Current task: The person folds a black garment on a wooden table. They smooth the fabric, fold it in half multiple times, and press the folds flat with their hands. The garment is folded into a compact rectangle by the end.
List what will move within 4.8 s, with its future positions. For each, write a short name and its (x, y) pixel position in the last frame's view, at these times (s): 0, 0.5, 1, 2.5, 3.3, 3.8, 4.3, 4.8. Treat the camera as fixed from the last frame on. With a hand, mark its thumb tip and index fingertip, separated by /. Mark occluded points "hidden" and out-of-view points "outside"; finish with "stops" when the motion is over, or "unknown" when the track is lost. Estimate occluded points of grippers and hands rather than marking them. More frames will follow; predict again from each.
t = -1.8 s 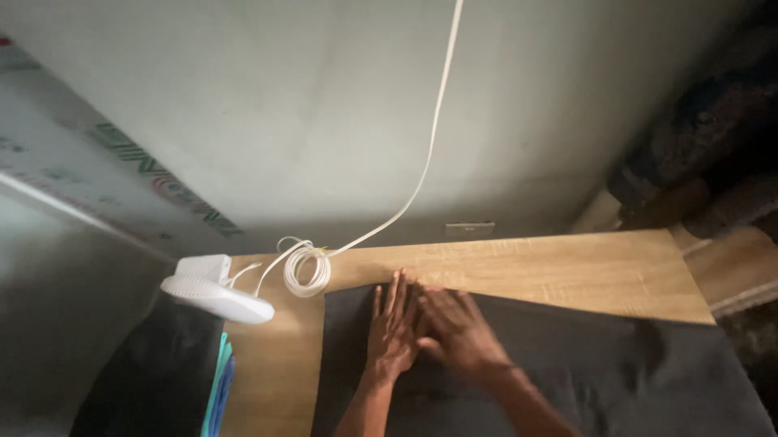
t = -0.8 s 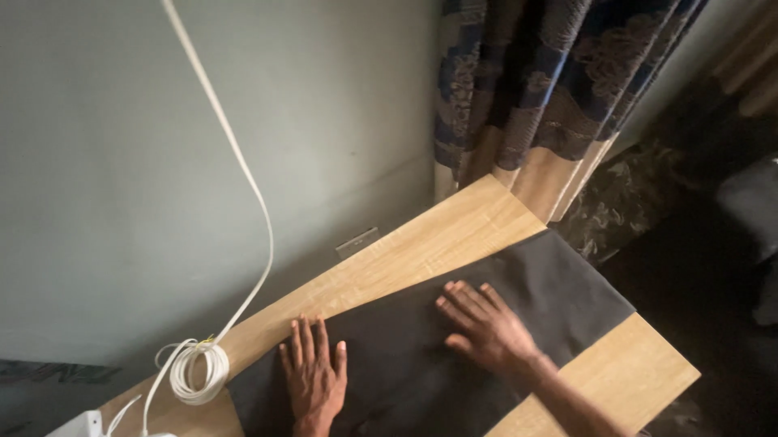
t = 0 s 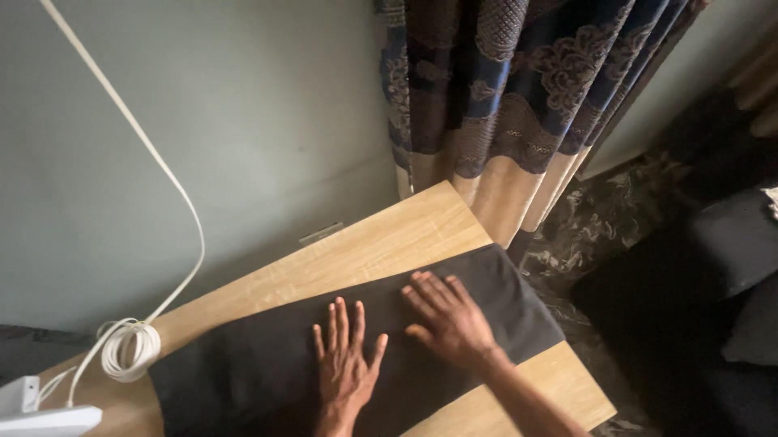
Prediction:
black trousers: (383, 346) (383, 346) (383, 346) (389, 362) (394, 368) stops
left hand: (383, 336)/(356, 301) (388, 343)/(355, 306) (388, 340)/(357, 303) (323, 315)/(321, 313) (324, 316)/(318, 314) (321, 315)/(314, 316) (321, 316)/(315, 317) (315, 318)/(307, 316)
right hand: (409, 331)/(408, 286) (467, 292)/(478, 252) (518, 294)/(517, 262) (491, 265)/(486, 248) (497, 264)/(499, 262) (493, 257)/(500, 262) (493, 260)/(501, 264) (508, 254)/(511, 256)

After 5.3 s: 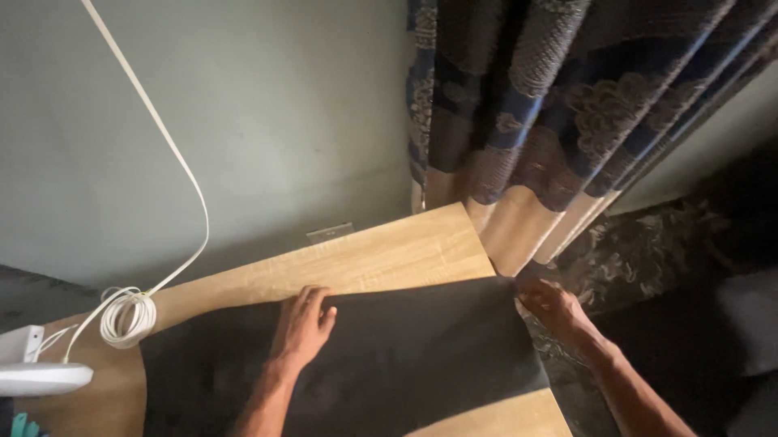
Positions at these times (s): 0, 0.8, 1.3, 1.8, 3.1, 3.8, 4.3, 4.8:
black trousers: (371, 362) (362, 353) (353, 370) stops
left hand: (333, 308)/(326, 291) (398, 394)/(389, 354) (405, 371)/(387, 329) (412, 370)/(389, 328) (413, 372)/(391, 329) (415, 372)/(388, 330) (330, 371)/(316, 328) (273, 365)/(257, 325)
right hand: (526, 300)/(523, 286) (540, 373)/(546, 359) (457, 372)/(469, 334) (489, 331)/(502, 289) (491, 304)/(491, 286) (492, 318)/(516, 281) (417, 364)/(424, 320) (369, 354)/(377, 311)

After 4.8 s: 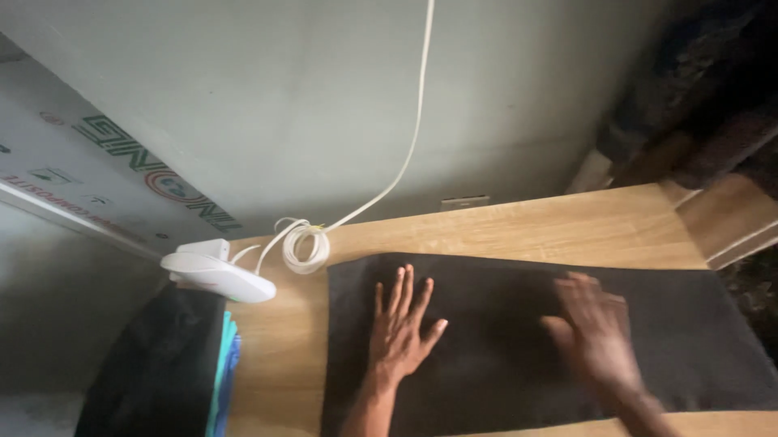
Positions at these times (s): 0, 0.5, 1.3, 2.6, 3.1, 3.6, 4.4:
left hand: (445, 320)/(426, 278) (438, 320)/(424, 278) (434, 295)/(411, 255) (501, 296)/(480, 255) (416, 272)/(401, 244) (399, 273)/(403, 285) (416, 274)/(421, 291)
right hand: (549, 327)/(563, 284) (505, 287)/(521, 251) (528, 312)/(538, 268) (581, 302)/(588, 262) (591, 298)/(596, 257) (420, 314)/(417, 289) (446, 319)/(445, 287)

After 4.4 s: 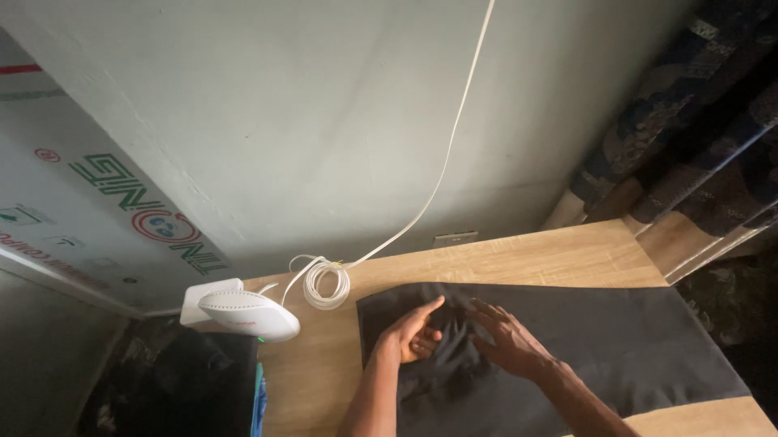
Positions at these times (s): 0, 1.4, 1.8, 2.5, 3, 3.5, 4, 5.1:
black trousers: (547, 354) (531, 348) stops
left hand: (438, 299)/(437, 317) (409, 323)/(385, 286) (407, 323)/(382, 286) (441, 322)/(423, 286) (540, 364)/(524, 326) (539, 363)/(517, 326) (467, 390)/(439, 347) (433, 400)/(408, 356)
right hand: (474, 339)/(468, 309) (426, 328)/(421, 289) (488, 308)/(486, 269) (553, 332)/(569, 297) (621, 348)/(626, 310) (670, 344)/(690, 310) (570, 372)/(563, 333) (428, 407)/(433, 359)

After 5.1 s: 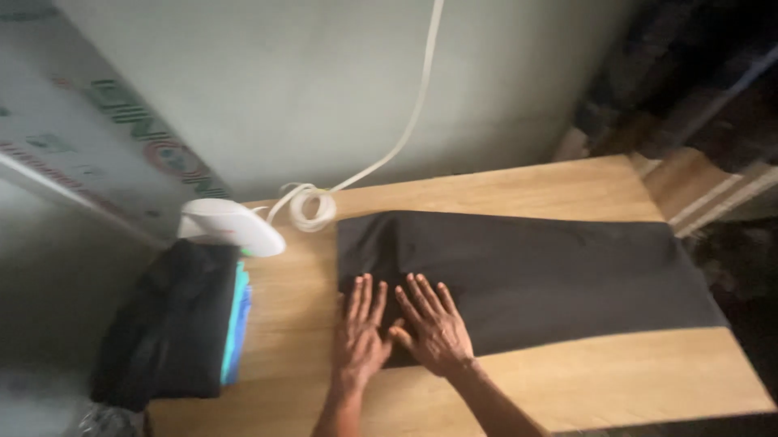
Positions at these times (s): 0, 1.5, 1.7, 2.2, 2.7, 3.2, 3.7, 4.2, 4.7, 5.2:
black trousers: (511, 285) (511, 285) (511, 285) (511, 285) (511, 285) (511, 285) (492, 290) (432, 286) (407, 280) (377, 289)
left hand: (401, 322)/(380, 281) (419, 282)/(391, 246) (508, 277)/(488, 238) (540, 270)/(525, 235) (500, 268)/(480, 235) (346, 289)/(322, 286) (350, 321)/(321, 325) (357, 335)/(342, 350) (352, 349)/(337, 354) (295, 369)/(283, 373)
right hand: (394, 327)/(404, 285) (610, 303)/(642, 274) (572, 288)/(589, 252) (592, 255)/(596, 217) (644, 239)/(656, 215) (518, 260)/(519, 230) (383, 236)/(375, 220) (355, 230)/(351, 220) (344, 229)/(344, 225) (297, 224)/(295, 218)

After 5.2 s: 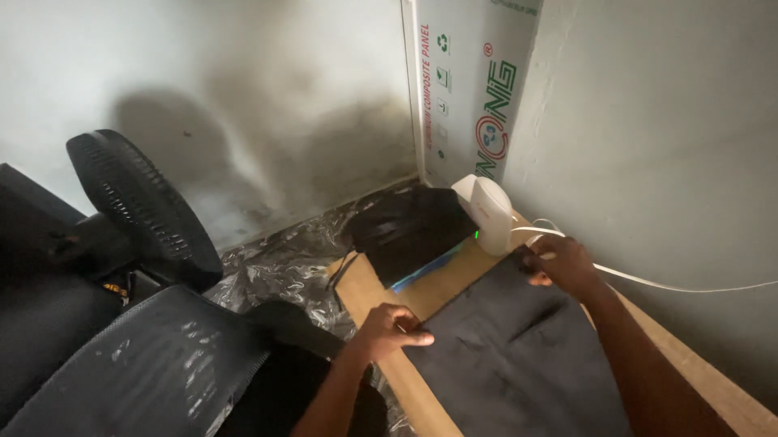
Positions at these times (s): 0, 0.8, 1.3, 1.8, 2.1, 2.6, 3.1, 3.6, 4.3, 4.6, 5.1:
black trousers: (523, 364) (482, 336) (507, 386) (507, 386) (496, 358) (524, 383) (506, 358) (500, 356) (502, 359) (494, 362) (495, 362)
left hand: (430, 343)/(419, 335) (385, 261)/(370, 249) (444, 291)/(441, 276) (519, 400)/(520, 361) outside/(571, 434) outside outside outside outside outside outside
right hand: (527, 261)/(529, 255) (473, 219)/(484, 206) (509, 317)/(519, 310) outside outside outside outside outside outside outside outside

